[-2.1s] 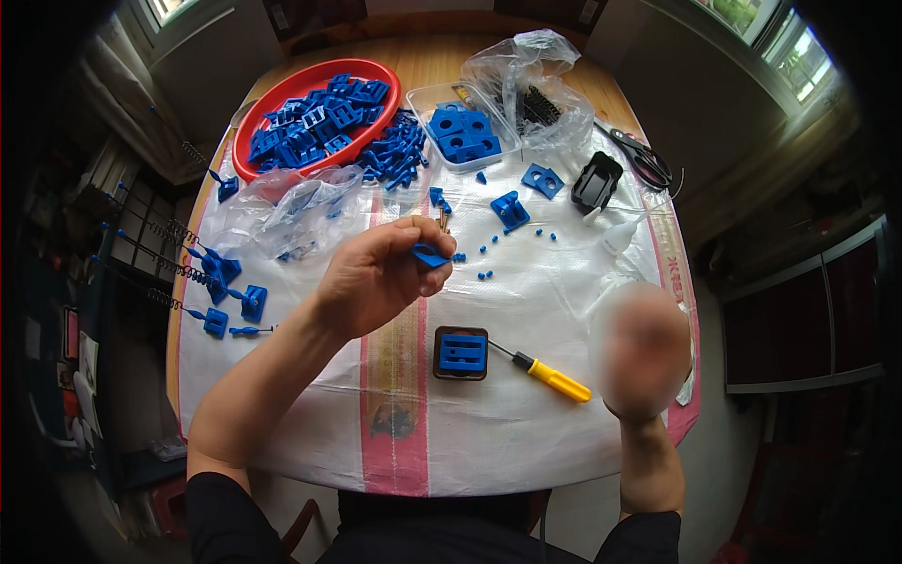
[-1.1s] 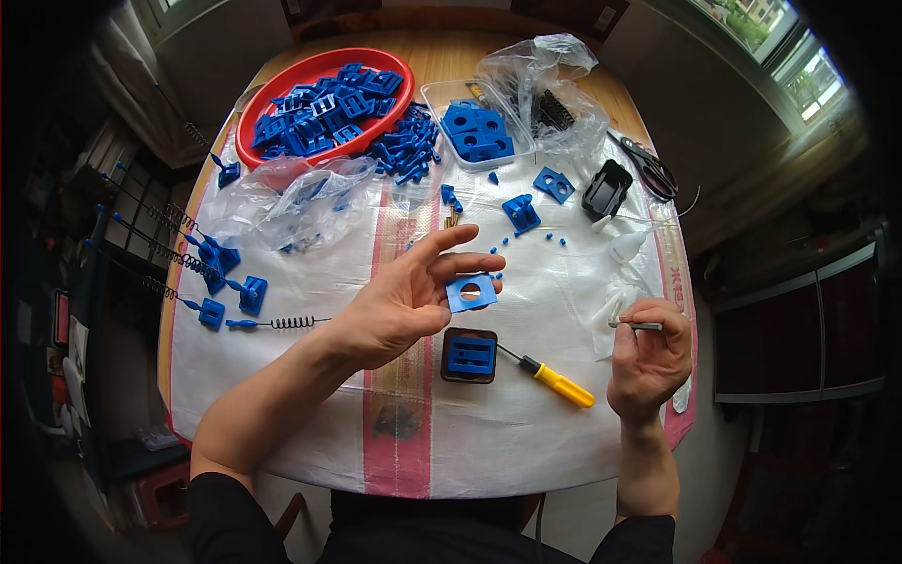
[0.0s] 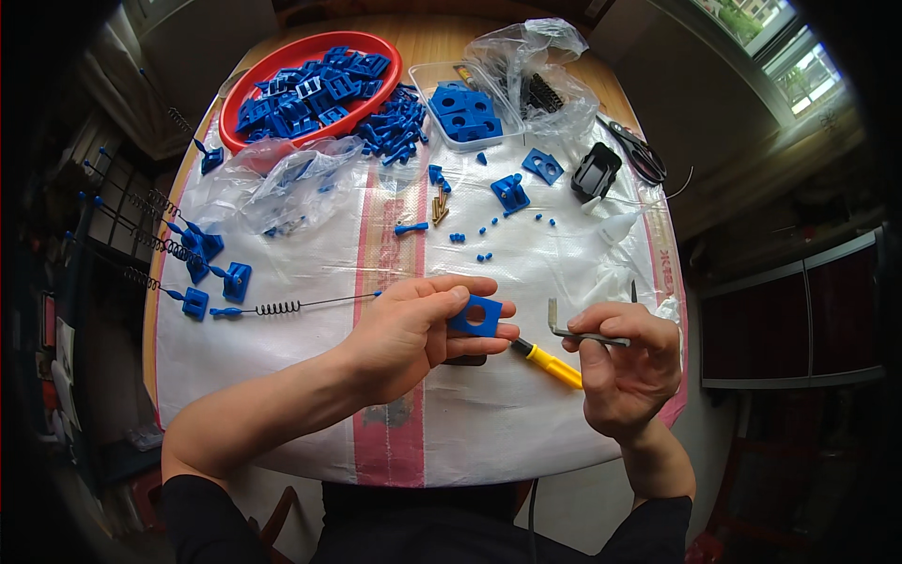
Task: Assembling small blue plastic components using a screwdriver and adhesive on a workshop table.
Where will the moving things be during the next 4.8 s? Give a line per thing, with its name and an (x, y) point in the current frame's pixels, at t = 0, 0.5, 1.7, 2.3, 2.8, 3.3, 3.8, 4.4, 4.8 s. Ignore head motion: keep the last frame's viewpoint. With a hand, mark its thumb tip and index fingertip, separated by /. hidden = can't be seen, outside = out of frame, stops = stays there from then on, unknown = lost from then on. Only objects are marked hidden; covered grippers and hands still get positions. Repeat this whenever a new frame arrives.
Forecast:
blue square plate with round hole: (475, 316) (487, 336) (460, 365) (454, 304) (486, 364) (488, 365) (487, 363) (493, 353) (523, 325)
L-shaped metal tool: (579, 336) (522, 375) (525, 412) (579, 392) (518, 401) (506, 399) (502, 395) (503, 403) (555, 368)
left hand: (464, 283)/(493, 285) (471, 343)/(507, 307) (473, 355)/(520, 330) (450, 316)/(488, 278) (458, 288)/(517, 339) (458, 292)/(526, 341) (465, 296)/(529, 337) (469, 312)/(522, 326) (428, 309)/(451, 226)
right hand: (576, 350)/(604, 323) (517, 380)/(539, 376) (518, 424)/(554, 419) (558, 409)/(608, 403) (511, 408)/(532, 400) (509, 407)/(526, 404) (508, 412)/(523, 404) (502, 401)/(514, 399) (544, 377)/(579, 370)

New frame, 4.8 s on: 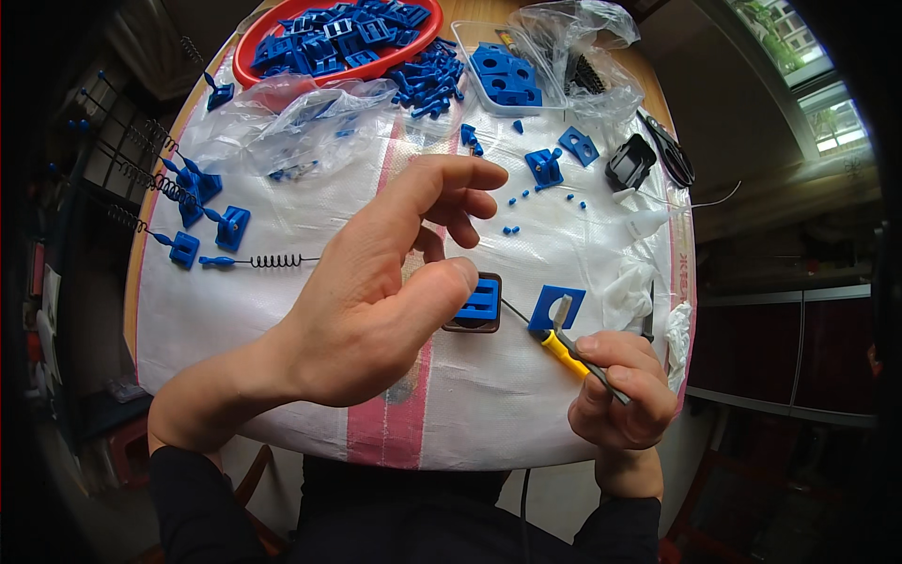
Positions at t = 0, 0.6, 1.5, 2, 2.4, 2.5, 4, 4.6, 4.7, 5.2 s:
blue square plate with round hole: (557, 312) (541, 264) (515, 286) (502, 302) (484, 311) (482, 312) (477, 310) stops
L-shaped metal tool: (585, 362) (574, 288) (541, 317) (524, 336) (500, 347) (500, 346) (490, 345) stops
left hand: (467, 282)/(498, 192) (463, 330)/(475, 275) (464, 332)/(475, 287) (464, 342)/(480, 282) (469, 350)/(478, 287) (467, 352)/(479, 286) unknown
right hand: (568, 370)/(613, 369) (572, 300)/(594, 280) (540, 323)/(558, 303) (522, 345)/(538, 323) (504, 361)/(511, 337) (504, 365)/(508, 337) (491, 366)/(492, 338) stops

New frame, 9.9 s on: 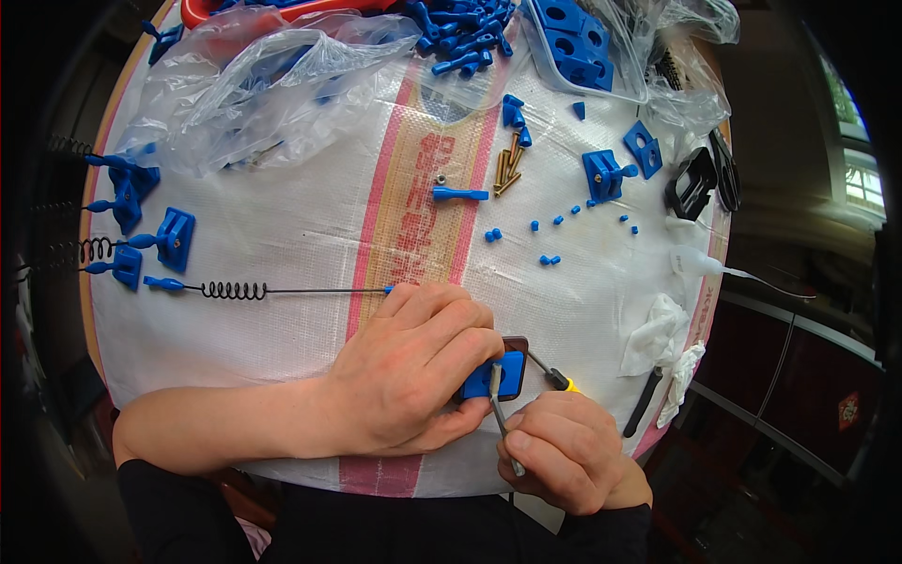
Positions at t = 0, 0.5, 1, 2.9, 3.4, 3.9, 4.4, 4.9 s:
blue square plate with round hole: (493, 375) (495, 376) (494, 377) (493, 377) (493, 377) (492, 376) (516, 374) (519, 381)
L-shaped metal tool: (502, 426) (503, 427) hidden (502, 428) (502, 427) (502, 426) (543, 425) (547, 438)

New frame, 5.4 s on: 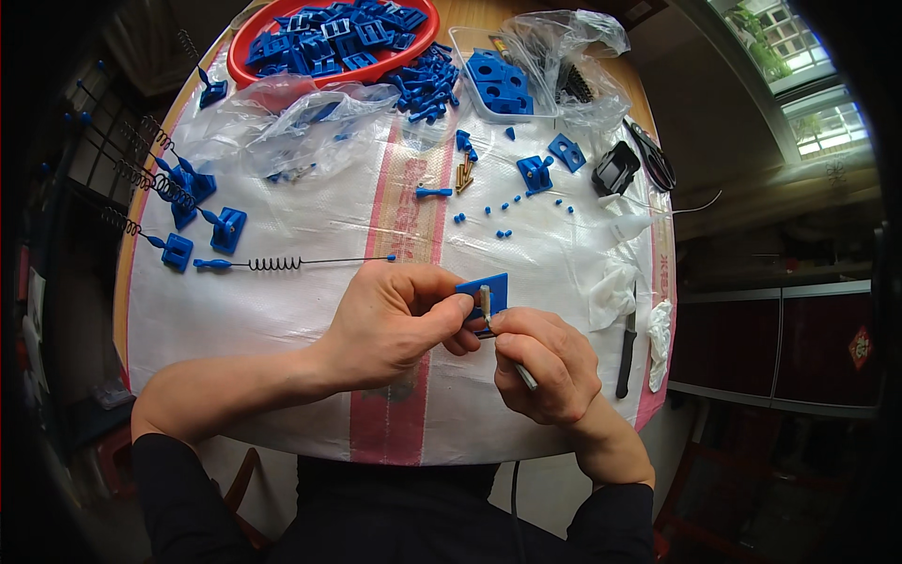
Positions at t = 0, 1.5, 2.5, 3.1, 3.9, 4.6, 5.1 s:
blue square plate with round hole: (482, 299) (524, 293) (506, 284) (457, 212) (466, 214) (461, 219) (459, 219)
L-shaped metal tool: (507, 352) (539, 352) (512, 340) (445, 234) (450, 227) stops
white glue bottle with long thin nozzle: (630, 226) (630, 226) (630, 226) (630, 226) (663, 221) (636, 275) (634, 297)
left hand: (469, 301)/(483, 307) (504, 334)/(517, 282) (500, 326)/(529, 333) (448, 240)/(464, 228) (444, 243)/(459, 224) (435, 239)/(450, 221) (434, 240)/(447, 221)
right hand: (501, 340)/(507, 335) (528, 364)/(557, 372) (519, 372)/(524, 370) (628, 238)/(651, 226) (651, 227)/(665, 223) (620, 290)/(643, 266) (623, 304)/(645, 286)

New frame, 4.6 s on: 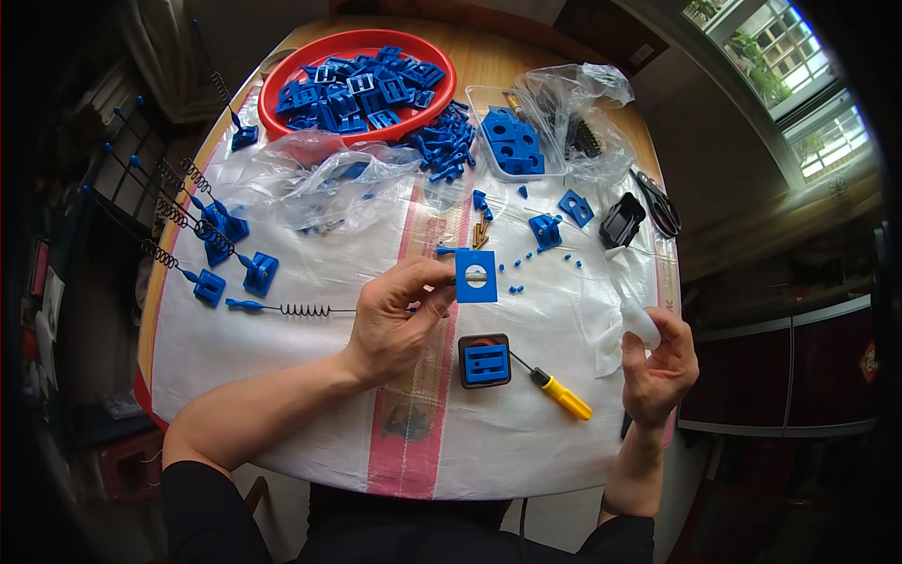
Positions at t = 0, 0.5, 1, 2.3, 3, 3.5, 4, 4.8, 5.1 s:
white glue bottle with long thin nozzle: (638, 323) (633, 341) (627, 346) hidden (627, 350) stops
right hand: (623, 338)/(645, 315) (625, 352)/(645, 334) (620, 352)/(639, 339) unknown

